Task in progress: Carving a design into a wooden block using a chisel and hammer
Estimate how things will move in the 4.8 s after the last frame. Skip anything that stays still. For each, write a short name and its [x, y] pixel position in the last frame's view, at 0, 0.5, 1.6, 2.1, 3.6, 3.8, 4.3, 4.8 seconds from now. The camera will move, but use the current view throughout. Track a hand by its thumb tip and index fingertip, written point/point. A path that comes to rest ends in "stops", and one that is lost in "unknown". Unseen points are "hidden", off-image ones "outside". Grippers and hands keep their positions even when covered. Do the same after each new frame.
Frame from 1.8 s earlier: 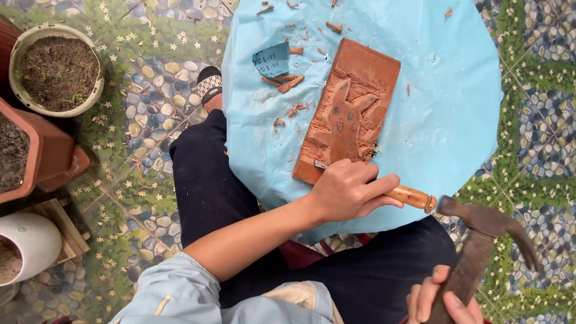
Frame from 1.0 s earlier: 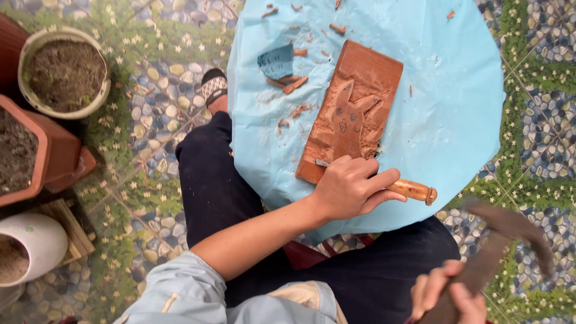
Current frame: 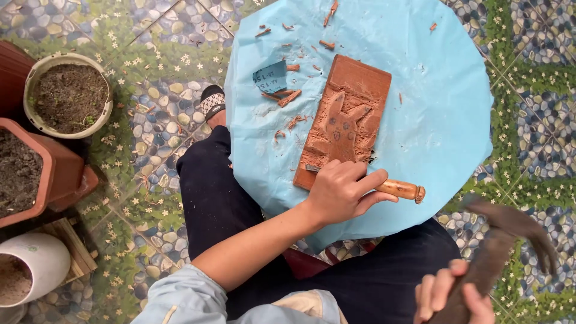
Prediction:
wooden-handled chisel: [376, 184] [375, 181] [370, 179] [371, 181] [392, 207] [391, 205] [389, 203] [388, 199]
claw hammer: [490, 257] [463, 255] [452, 256] [464, 259] [497, 291] [473, 279] [481, 281] [519, 294]
left hand: [396, 197]/[379, 178] [396, 194]/[376, 176] [392, 193]/[371, 177] [394, 195]/[372, 178] [405, 222]/[400, 199] [403, 218]/[399, 197] [402, 214]/[396, 194] [402, 210]/[391, 190]
right hand: [469, 288]/[452, 269] [443, 282]/[427, 267] [436, 279]/[417, 267] [445, 280]/[428, 268] [472, 313]/[460, 292] [450, 313]/[436, 294] [448, 309]/[435, 290] [488, 312]/[476, 292]

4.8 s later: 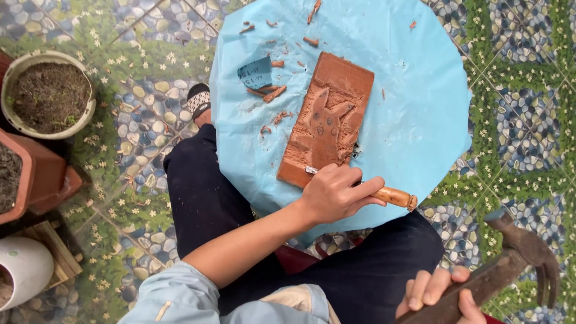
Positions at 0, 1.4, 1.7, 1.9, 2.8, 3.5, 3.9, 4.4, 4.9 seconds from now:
wooden-handled chisel: [371, 191] [369, 184] [367, 182] [370, 182] [370, 192] [368, 190] [365, 187] [360, 185] [358, 184]
claw hammer: [493, 275] [459, 259] [445, 250] [449, 249] [485, 279] [440, 257] [486, 268] [435, 251] [458, 261]
left hand: [384, 200]/[375, 182] [383, 195]/[369, 178] [385, 194]/[371, 176] [386, 193]/[372, 175] [384, 204]/[372, 187] [381, 203]/[369, 184] [379, 200]/[366, 182] stops
right hand: [465, 294]/[454, 276] [445, 280]/[429, 263] [440, 277]/[424, 263] [432, 273]/[418, 258] [459, 298]/[451, 280] [416, 284]/[407, 272] [459, 289]/[450, 271] [414, 278]/[402, 265] [434, 279]/[424, 263]

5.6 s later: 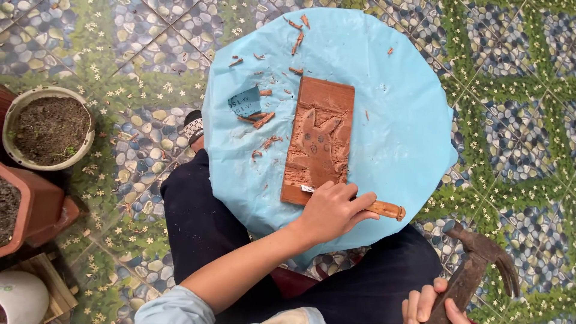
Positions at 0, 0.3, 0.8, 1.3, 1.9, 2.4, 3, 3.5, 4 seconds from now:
claw hammer: [466, 279] [460, 277] [462, 279] [458, 274] [432, 263] [467, 283] [471, 281] [458, 272] [441, 271]
right hand: [447, 299]/[436, 288] [444, 298]/[432, 284] [449, 300]/[436, 284] [445, 294]/[432, 280] [421, 290]/[407, 281] [447, 311]/[435, 294] [446, 305]/[436, 285] [443, 292]/[430, 281] [428, 295]/[411, 283]

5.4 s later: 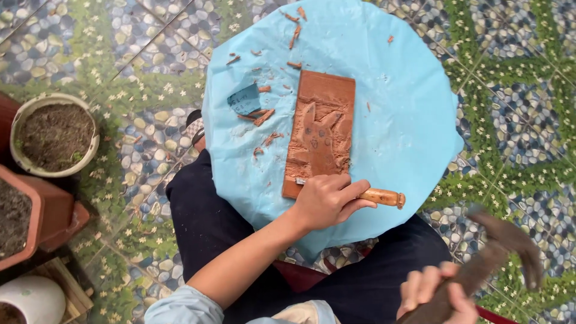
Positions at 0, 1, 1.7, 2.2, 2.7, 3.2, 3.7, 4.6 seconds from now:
wooden-handled chisel: [360, 193] [352, 193] [346, 191] [349, 191] [363, 198] [360, 197] [356, 193] [348, 188]
claw hammer: [477, 272] [429, 255] [457, 257] [429, 254] [447, 265] [478, 271] [446, 261] [455, 259]
left hand: [373, 203]/[362, 189] [369, 204]/[356, 190] [364, 202]/[351, 188] [366, 201]/[352, 187] [376, 209]/[367, 192] [374, 209]/[361, 194] [372, 204]/[358, 190] [367, 198]/[353, 184]
right hand: [453, 288]/[441, 269] [414, 276]/[402, 270] [435, 273]/[422, 261] [413, 284]/[400, 271] [430, 284]/[417, 271] [458, 284]/[444, 271] [432, 287]/[417, 270] [442, 284]/[424, 266]

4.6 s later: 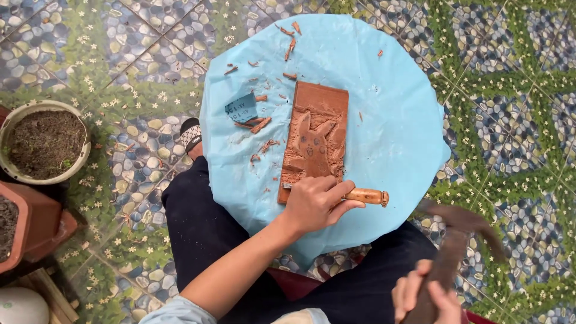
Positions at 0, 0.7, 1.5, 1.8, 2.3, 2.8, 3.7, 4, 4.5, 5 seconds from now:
wooden-handled chisel: [344, 193] [360, 207] [365, 213] [366, 211] [364, 206] [362, 204] [356, 199] [353, 198] [349, 197] [347, 195]
claw hammer: [446, 261] [474, 286] [484, 293] [477, 292] [439, 275] [479, 282] [460, 271] [470, 266] [428, 266] [454, 270]
left hand: [362, 203]/[348, 189] [376, 218]/[365, 203] [381, 227]/[369, 207] [383, 224]/[369, 205] [381, 219]/[365, 202] [381, 216]/[365, 199] [377, 212]/[358, 196] [376, 212]/[356, 196] [372, 211]/[351, 195] [371, 209]/[350, 194]
right hand: [435, 286]/[417, 269] [459, 307]/[449, 296] [458, 319]/[448, 304] [458, 316]/[446, 297] [425, 299]/[411, 288] [462, 294]/[451, 280] [447, 285]/[434, 274] [456, 280]/[444, 270] [414, 288]/[401, 275] [440, 281]/[429, 271]

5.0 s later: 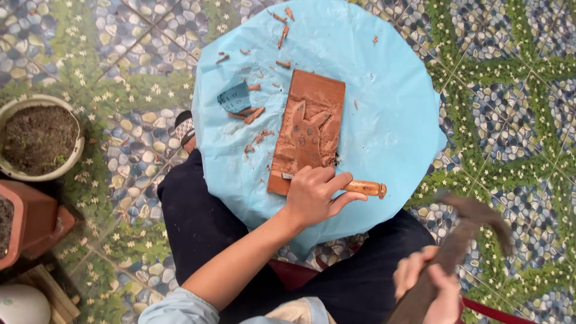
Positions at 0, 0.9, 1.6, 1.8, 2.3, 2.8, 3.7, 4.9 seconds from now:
wooden-handled chisel: [342, 184] [337, 180] [330, 176] [328, 176] [249, 130] [268, 167] [282, 183] [275, 158]
claw hammer: [448, 256] [444, 251] [409, 233] [437, 238] [434, 261] [437, 246] [436, 257] [442, 302]
carved wooden block: [307, 136] [307, 136] [307, 136] [307, 136] [307, 136] [311, 136] [314, 139] [312, 161]
left hand: [366, 198]/[345, 183] [361, 192]/[339, 179] [357, 188]/[332, 178] [355, 186]/[328, 180] [280, 134]/[245, 141] [271, 174]/[263, 173] [274, 172]/[271, 185] [266, 163]/[259, 169]
right hand: [435, 267]/[424, 257] [427, 266]/[417, 253] [395, 259]/[383, 249] [430, 254]/[414, 240] [429, 258]/[422, 252] [434, 249]/[424, 241] [440, 252]/[430, 248] [447, 292]/[438, 291]

